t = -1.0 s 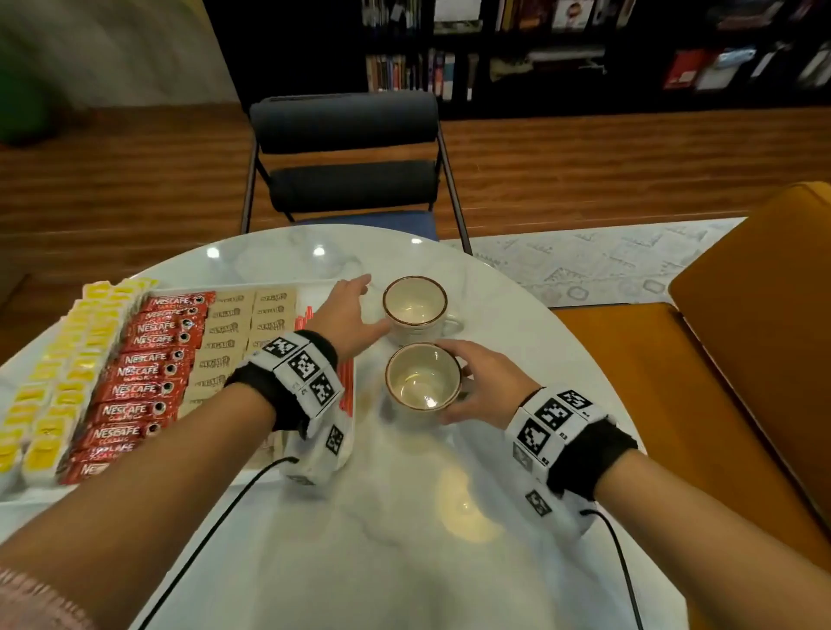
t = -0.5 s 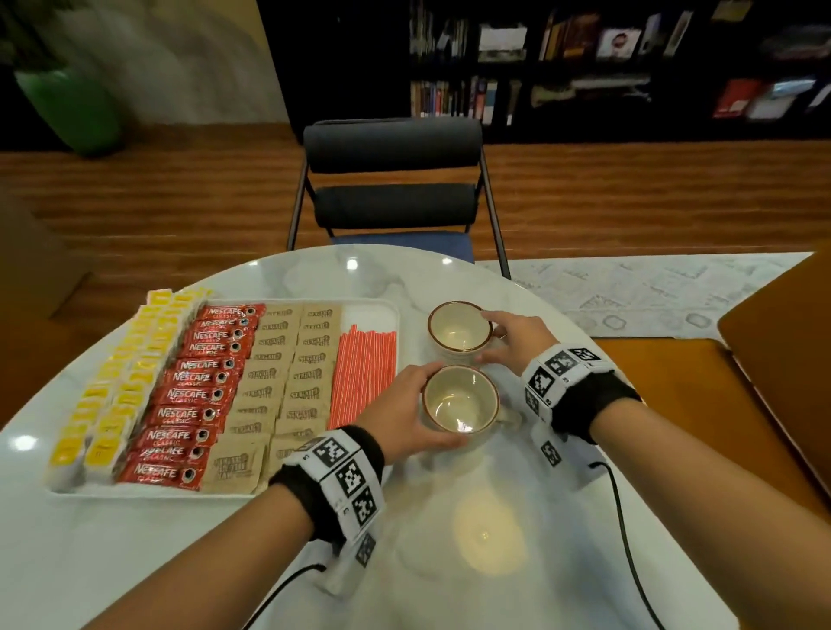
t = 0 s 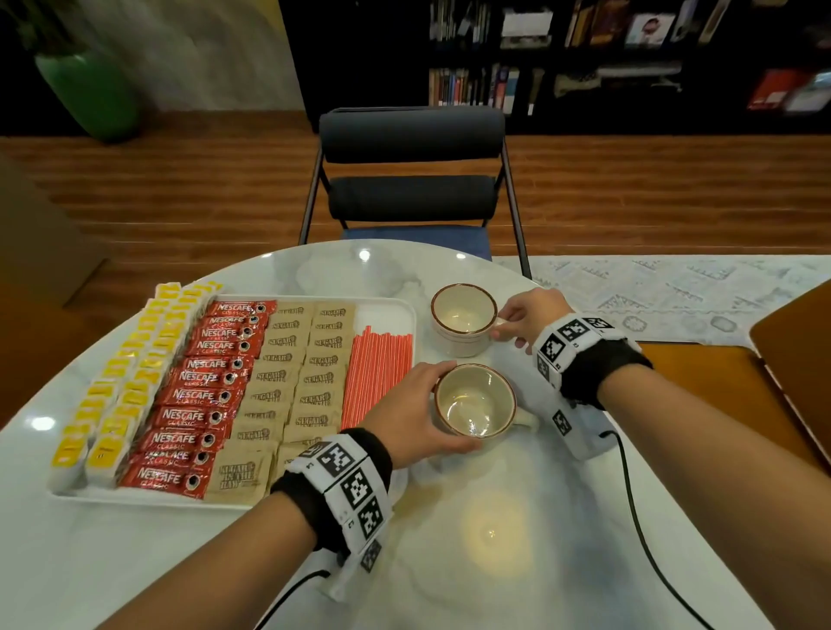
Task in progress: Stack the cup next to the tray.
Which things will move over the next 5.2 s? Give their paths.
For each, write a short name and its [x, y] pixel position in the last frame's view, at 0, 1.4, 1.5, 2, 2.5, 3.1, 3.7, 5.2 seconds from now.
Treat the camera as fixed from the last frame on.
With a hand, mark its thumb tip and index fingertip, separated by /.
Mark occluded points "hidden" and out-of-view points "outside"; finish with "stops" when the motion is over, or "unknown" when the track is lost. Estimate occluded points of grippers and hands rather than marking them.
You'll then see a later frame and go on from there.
beige cup with brown rim: [474, 404] [464, 371] stops
plain white cup: hidden hidden hidden outside outside [466, 541] [466, 468] [464, 458]
left hand: [480, 440]/[461, 359] [465, 406]/[444, 340] [464, 407]/[431, 333] outside outside [443, 597]/[447, 485] [460, 516]/[438, 424] [426, 466]/[431, 425]
right hand: [491, 334]/[498, 324] [503, 377]/[500, 362] [502, 379]/[506, 356] outside outside [482, 602]/[510, 518] [477, 518]/[503, 442] [542, 462]/[517, 440]

